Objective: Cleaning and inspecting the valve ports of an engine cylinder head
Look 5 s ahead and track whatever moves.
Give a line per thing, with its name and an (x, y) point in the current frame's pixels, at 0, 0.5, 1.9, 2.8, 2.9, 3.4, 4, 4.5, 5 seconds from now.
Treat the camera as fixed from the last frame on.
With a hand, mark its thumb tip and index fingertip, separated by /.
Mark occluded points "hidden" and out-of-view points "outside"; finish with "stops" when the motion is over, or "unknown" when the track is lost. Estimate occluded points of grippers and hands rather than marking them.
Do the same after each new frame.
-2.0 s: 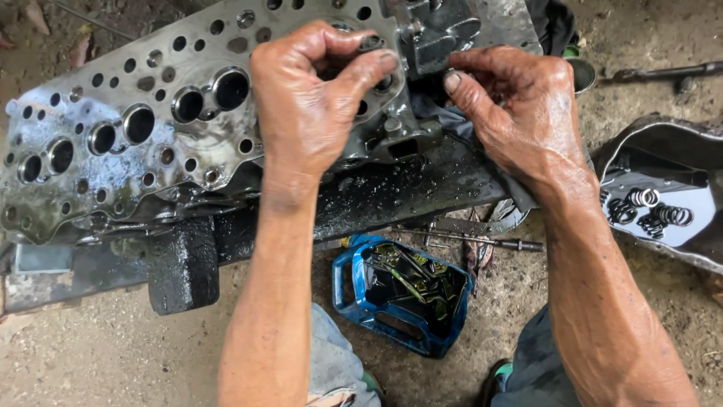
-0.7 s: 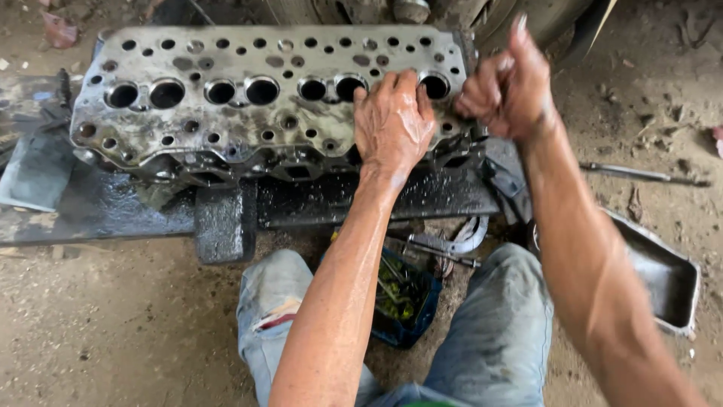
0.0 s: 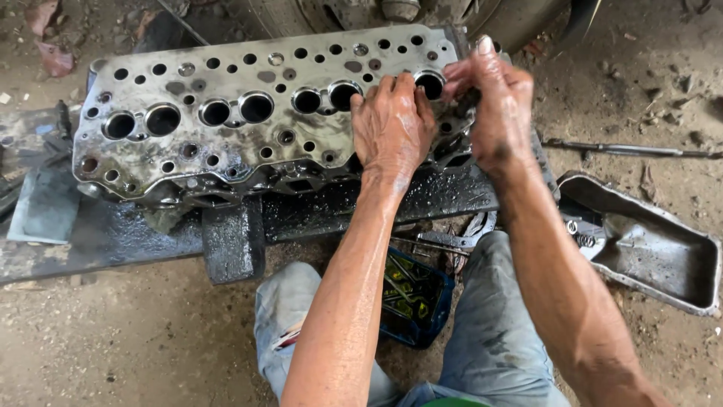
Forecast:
right hand: (485, 51)/(458, 94) (468, 65)/(447, 108) (488, 53)/(463, 97) (465, 56)/(444, 91) (502, 27)/(475, 78) (499, 25)/(474, 86) (468, 41)/(455, 62) (447, 64)/(454, 64) (438, 65)/(445, 84)

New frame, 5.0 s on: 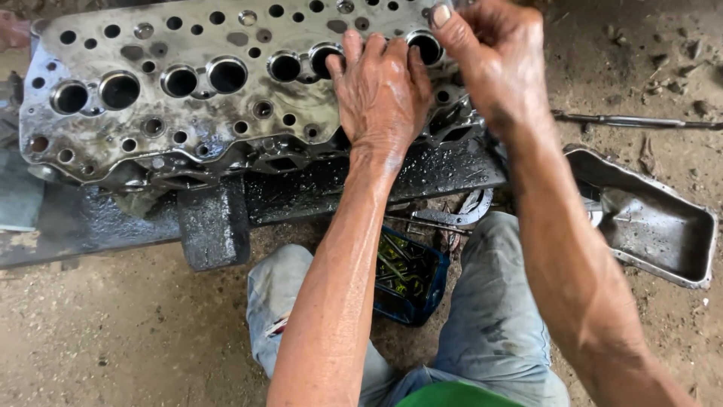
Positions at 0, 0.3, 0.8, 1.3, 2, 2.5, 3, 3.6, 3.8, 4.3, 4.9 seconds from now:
left hand: (412, 54)/(404, 63) (415, 54)/(405, 60) (417, 53)/(406, 55) (414, 55)/(402, 45) (414, 51)/(406, 50) (413, 51)/(406, 53) (417, 57)/(406, 53) (419, 55)/(410, 55) (416, 56)/(405, 60) stops
right hand: (435, 16)/(443, 40) outside/(485, 47) outside/(455, 40) outside/(461, 11) outside/(476, 13) outside/(491, 29) outside/(497, 31) outside/(451, 36) (481, 21)/(444, 57) (464, 22)/(448, 63) outside/(482, 59)

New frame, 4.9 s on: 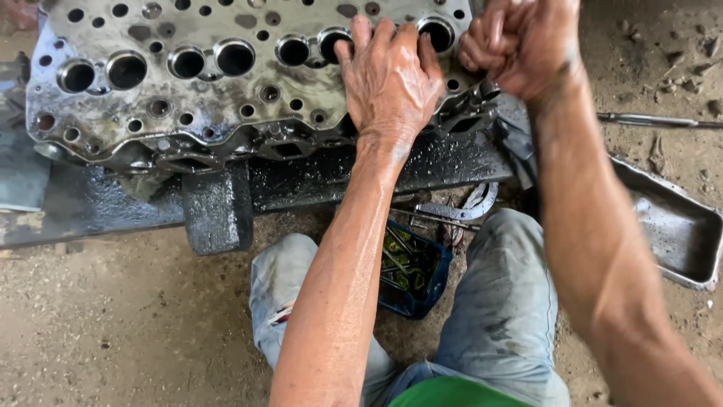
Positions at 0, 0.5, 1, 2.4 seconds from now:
left hand: (425, 39)/(412, 41) (426, 39)/(415, 40) (424, 40)/(413, 43) (436, 40)/(423, 52)
right hand: outside/(498, 38) outside/(474, 13) outside/(472, 33) outside

